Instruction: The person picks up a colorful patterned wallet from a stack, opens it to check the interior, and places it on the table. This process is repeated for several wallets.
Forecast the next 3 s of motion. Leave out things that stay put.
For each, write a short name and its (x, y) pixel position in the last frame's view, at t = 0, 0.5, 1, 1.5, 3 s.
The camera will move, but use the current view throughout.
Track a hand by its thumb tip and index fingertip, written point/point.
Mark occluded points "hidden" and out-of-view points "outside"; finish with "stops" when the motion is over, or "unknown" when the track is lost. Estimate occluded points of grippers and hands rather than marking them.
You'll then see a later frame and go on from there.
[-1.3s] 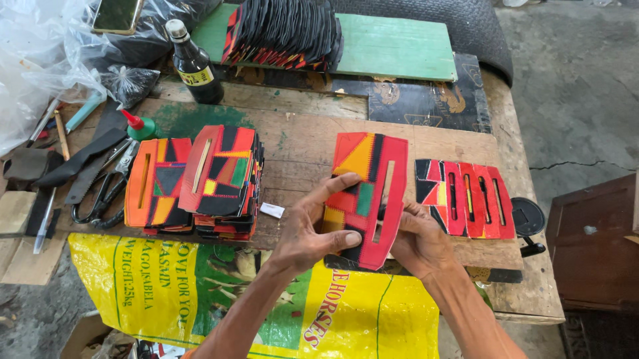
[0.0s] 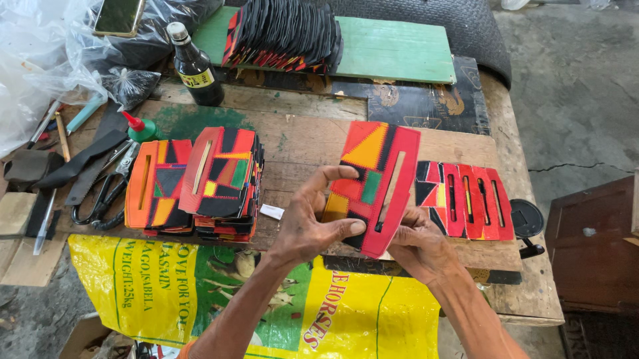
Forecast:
red patchwork wallet panel: (371, 187) (400, 182) (423, 217) (434, 214) (387, 224)
left hand: (364, 229)/(355, 177) (366, 236)/(373, 183) (372, 246)/(381, 197) (370, 232)/(380, 200) (354, 203)/(371, 174)
right hand: (396, 233)/(382, 221) (400, 237)/(375, 193) (431, 205)/(412, 183) (445, 194)/(430, 176) (419, 234)/(418, 224)

